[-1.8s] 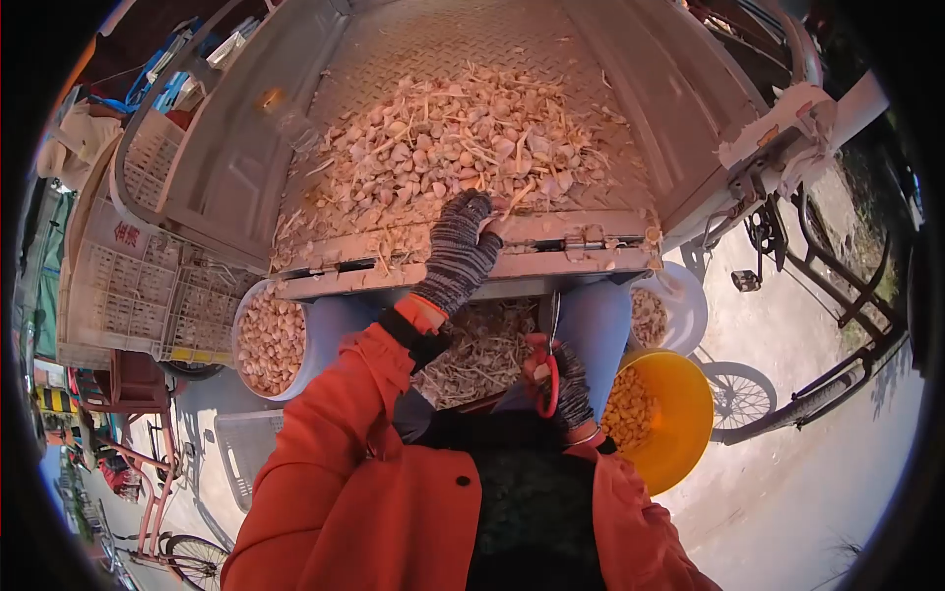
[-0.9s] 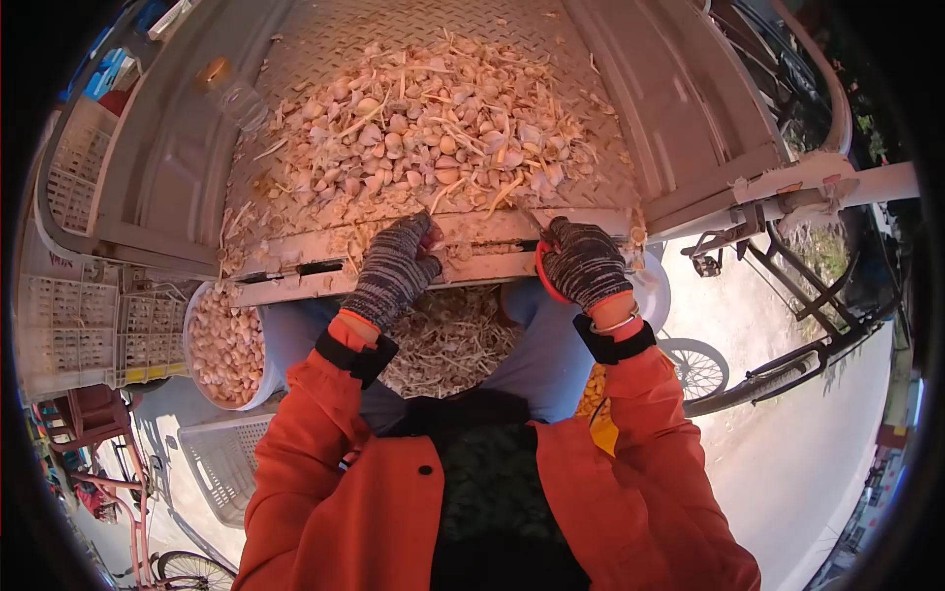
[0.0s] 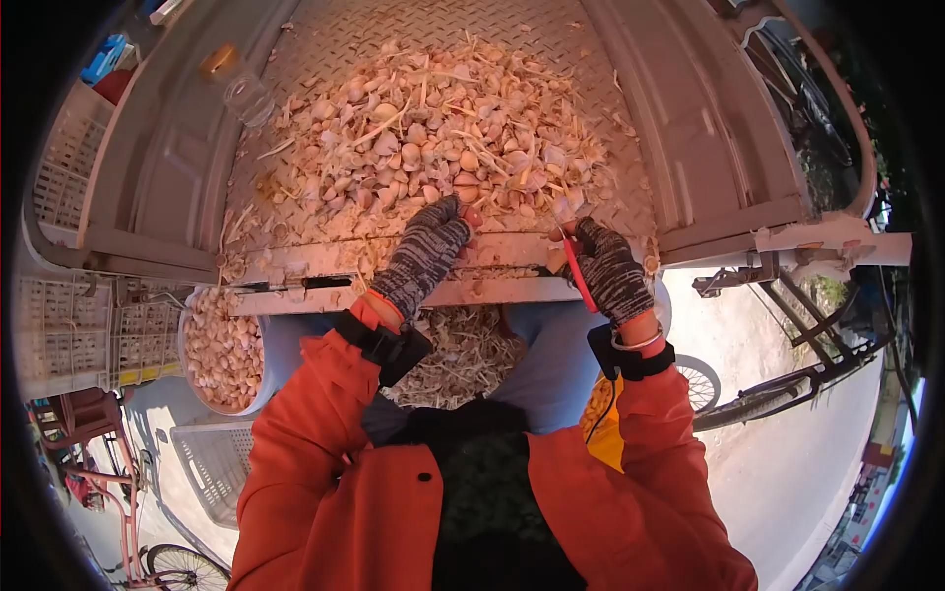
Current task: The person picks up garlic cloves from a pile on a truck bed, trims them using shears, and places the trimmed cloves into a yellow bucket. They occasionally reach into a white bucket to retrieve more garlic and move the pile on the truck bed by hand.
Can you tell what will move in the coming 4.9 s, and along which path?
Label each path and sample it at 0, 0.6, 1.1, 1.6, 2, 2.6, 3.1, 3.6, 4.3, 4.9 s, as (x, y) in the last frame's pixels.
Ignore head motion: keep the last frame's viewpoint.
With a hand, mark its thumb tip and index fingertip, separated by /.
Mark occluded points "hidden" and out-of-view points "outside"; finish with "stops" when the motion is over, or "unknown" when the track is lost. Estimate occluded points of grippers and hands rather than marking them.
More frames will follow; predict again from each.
red-handled shears: (570, 254) (550, 248) (558, 268) (568, 291) (537, 389) (616, 390) (568, 363) (556, 356) (613, 319) (541, 382)
pinkish garlic clove: hidden hidden hidden (520, 284) (518, 374) (430, 356) (490, 363) hidden hidden hidden
pale garlic clove: hidden hidden hidden hidden hidden hidden hidden hidden (544, 270) (514, 337)
left hand: (471, 232)/(474, 225) (450, 234)/(454, 205) (473, 219)/(476, 190) (498, 257)/(511, 268) (511, 376)/(524, 362) (430, 363)/(440, 363) (480, 331)/(507, 338) (672, 393)/(685, 368) (536, 271)/(545, 260) (511, 354)/(506, 342)
right hand: (556, 261)/(554, 251) (552, 251)/(556, 240) (546, 287)/(559, 258) (535, 301)/(551, 256) (530, 383)/(529, 356) (555, 402)/(579, 357) (540, 380)/(562, 347) (566, 366)/(540, 357) (580, 330)/(606, 287) (508, 413)/(541, 361)

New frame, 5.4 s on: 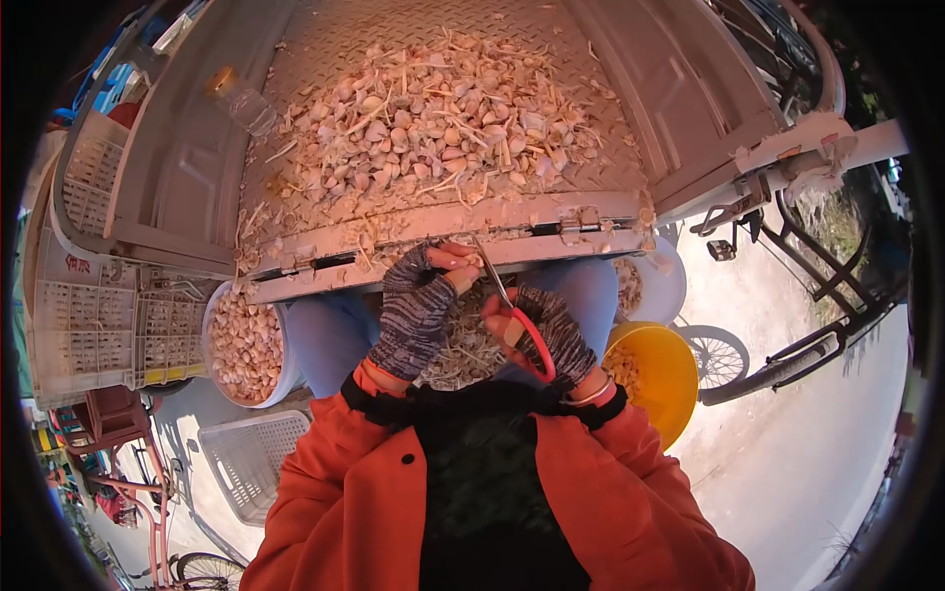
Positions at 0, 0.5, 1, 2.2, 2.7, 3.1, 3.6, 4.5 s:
red-handled shears: (511, 307) (594, 211) (524, 309) hidden (577, 316) (571, 316) (573, 313) hidden
left hand: (465, 271)/(459, 265) (504, 182)/(512, 158) (681, 345)/(686, 321) (725, 277)/(739, 247) (546, 176)/(539, 145) (533, 155)/(533, 144) (524, 177)/(527, 151) (688, 319)/(692, 298)
right hand: (493, 323)/(493, 313) (571, 215)/(580, 191) (521, 332)/(516, 316) (578, 325)/(553, 313) (570, 322)/(546, 307) (564, 319)/(545, 307) (568, 316)/(545, 306) (560, 327)/(541, 312)

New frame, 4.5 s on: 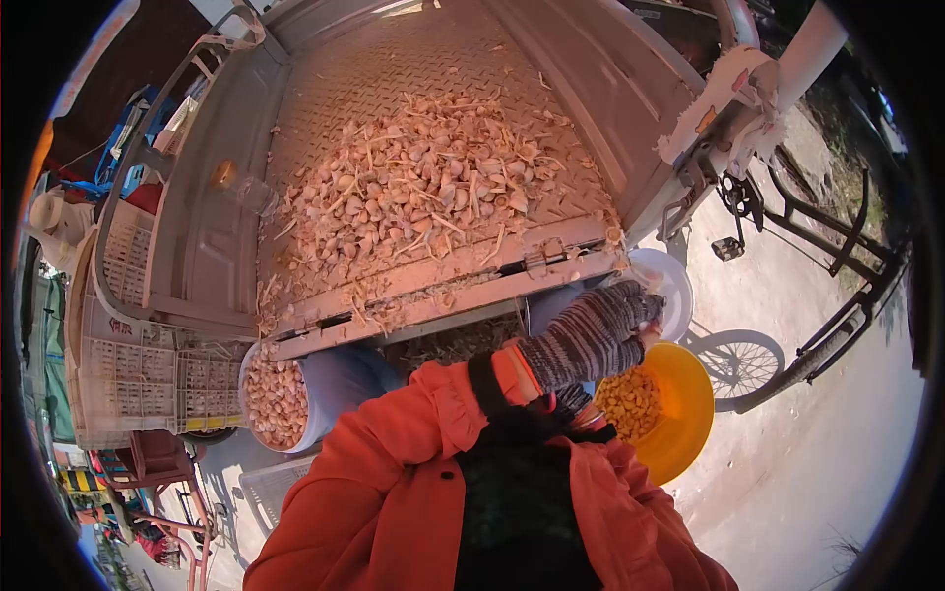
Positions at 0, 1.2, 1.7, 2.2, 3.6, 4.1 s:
red-handled shears: hidden (534, 178) (527, 263) (536, 264) (526, 182) (516, 177)
left hand: (641, 333)/(642, 310) (481, 196)/(477, 165) (482, 240)/(479, 222) (484, 244)/(490, 242) (478, 210)/(485, 205) (475, 215)/(480, 205)
right hand: (525, 359)/(510, 347) (525, 201)/(530, 173) (527, 276)/(525, 244) (522, 266)/(518, 258) (524, 185)/(522, 166) (500, 200)/(500, 171)

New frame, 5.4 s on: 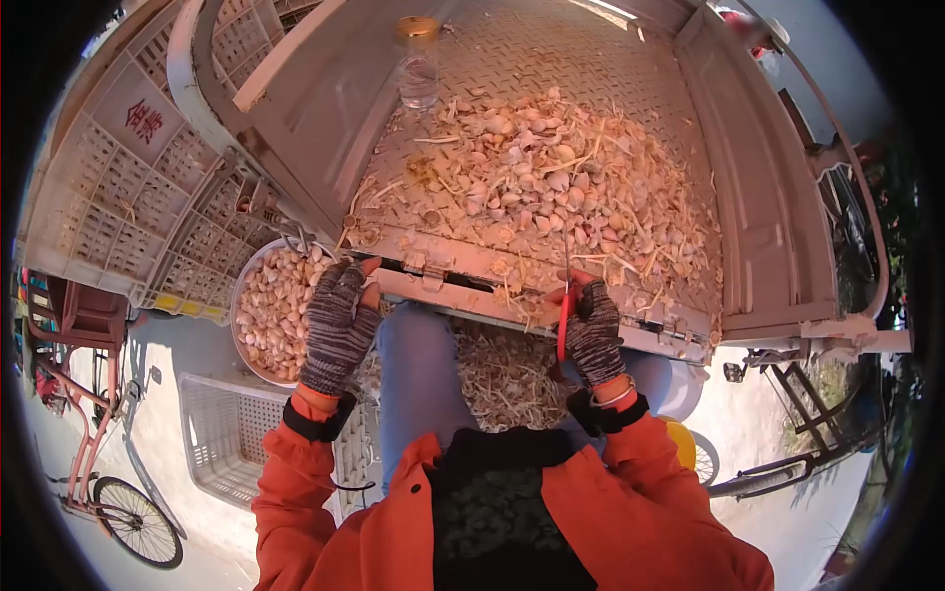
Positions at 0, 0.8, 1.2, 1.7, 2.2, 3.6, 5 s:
red-handled shears: (567, 298) (604, 354) (598, 389) (594, 398) (585, 396) (568, 349) (569, 333)
small garlic bulb: hidden hidden hidden (563, 383) (559, 365) (541, 315) hidden
left hand: (371, 287)/(369, 265) (578, 262)/(575, 257) (581, 361)/(584, 350) (567, 385)/(574, 372) (547, 366)/(553, 354) (542, 318)/(540, 300) (460, 176)/(452, 167)
right hand: (547, 307)/(562, 275) (595, 338)/(600, 306) (601, 375)/(610, 348) (599, 397)/(599, 374) (574, 407)/(568, 395) (553, 368)/(566, 332) (563, 326)/(548, 322)

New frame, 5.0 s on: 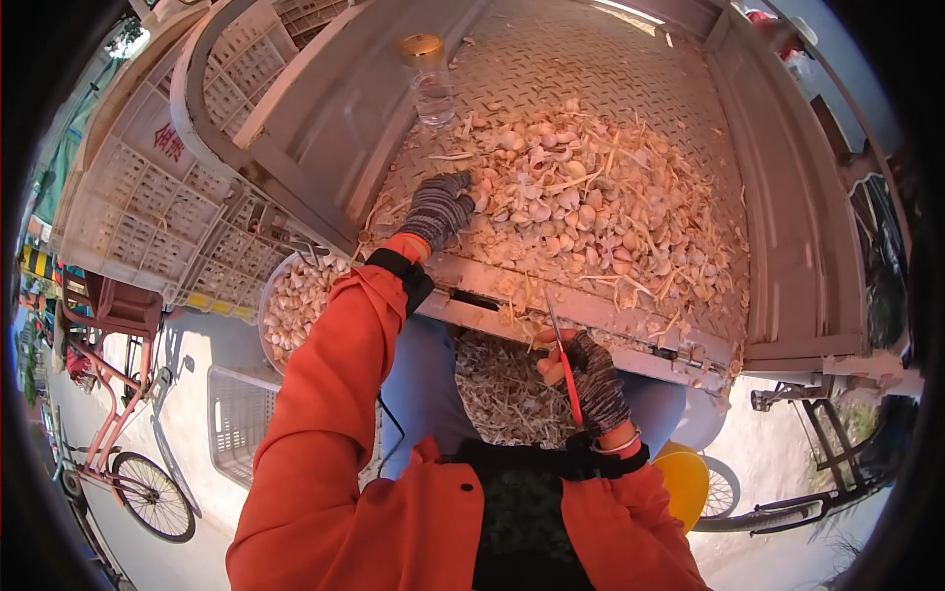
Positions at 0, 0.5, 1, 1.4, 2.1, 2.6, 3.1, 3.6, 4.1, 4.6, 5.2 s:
red-handled shears: (564, 356) (580, 345) (505, 412) hidden hidden (556, 444) (574, 434) (596, 423) (571, 410) (621, 387) (595, 432)
handful of garlic cloves: hidden (472, 231) (442, 387) (401, 423) (343, 472) (469, 454) (625, 407) (283, 302) hidden hidden hidden
small garlic bulb: hidden hidden hidden hidden hidden hidden hidden hidden hidden (561, 231) (568, 395)
left hand: (469, 193)/(463, 182) (470, 204)/(499, 224) (445, 409)/(458, 385) (445, 473)/(442, 445) (323, 472)/(337, 446) (260, 407)/(263, 406) (628, 417)/(628, 393) (292, 300)/(289, 290) (503, 243)/(504, 218) (565, 251)/(564, 229) (570, 410)/(572, 401)
right hand: (557, 349)/(544, 344) (560, 357)/(569, 322) (499, 416)/(478, 392) (464, 410)/(443, 396) (417, 458)/(399, 437) (536, 462)/(534, 433) (576, 438)/(565, 430) (584, 429)/(574, 410) (565, 412)/(563, 390) (600, 405)/(618, 367) (581, 449)/(595, 419)

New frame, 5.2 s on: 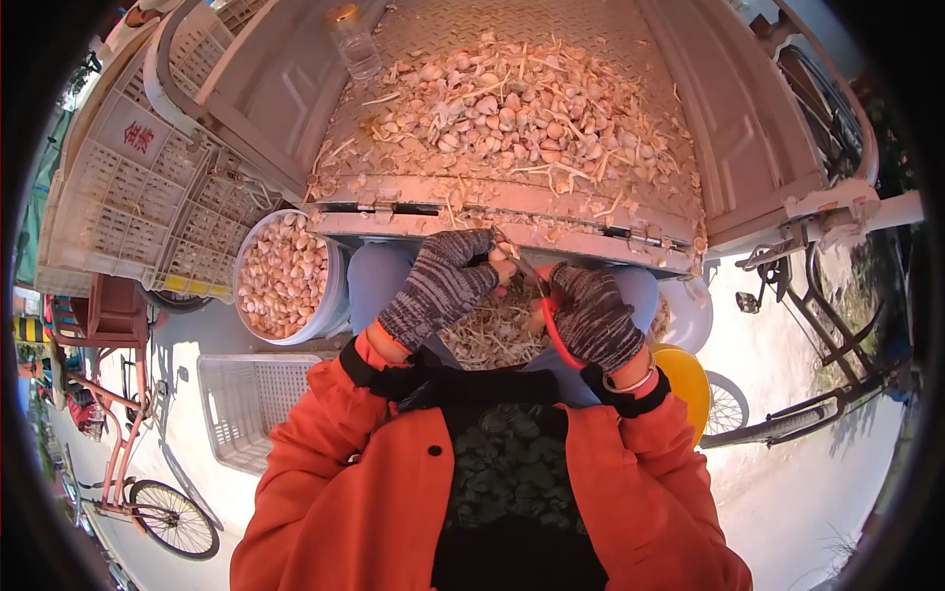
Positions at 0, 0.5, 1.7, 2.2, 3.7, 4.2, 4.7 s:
red-handled shears: (542, 291) (528, 256) (503, 250) (541, 363) (518, 224) (513, 221) (494, 161)
small garlic bulb: (502, 253) (404, 219) hidden hidden hidden hidden hidden
small garlic bulb: hidden hidden hidden hidden (479, 188) (441, 196) hidden
left hand: (507, 267)/(510, 261) (399, 223)/(408, 207) (396, 131)/(397, 122) (648, 267)/(655, 257) (462, 185)/(475, 174) (422, 193)/(436, 179) (414, 153)/(412, 137)
right hand: (532, 312)/(539, 278) (501, 277)/(501, 249) (488, 265)/(493, 232) (526, 328)/(525, 312) (520, 237)/(519, 204) (502, 233)/(487, 218) (494, 167)/(489, 147)

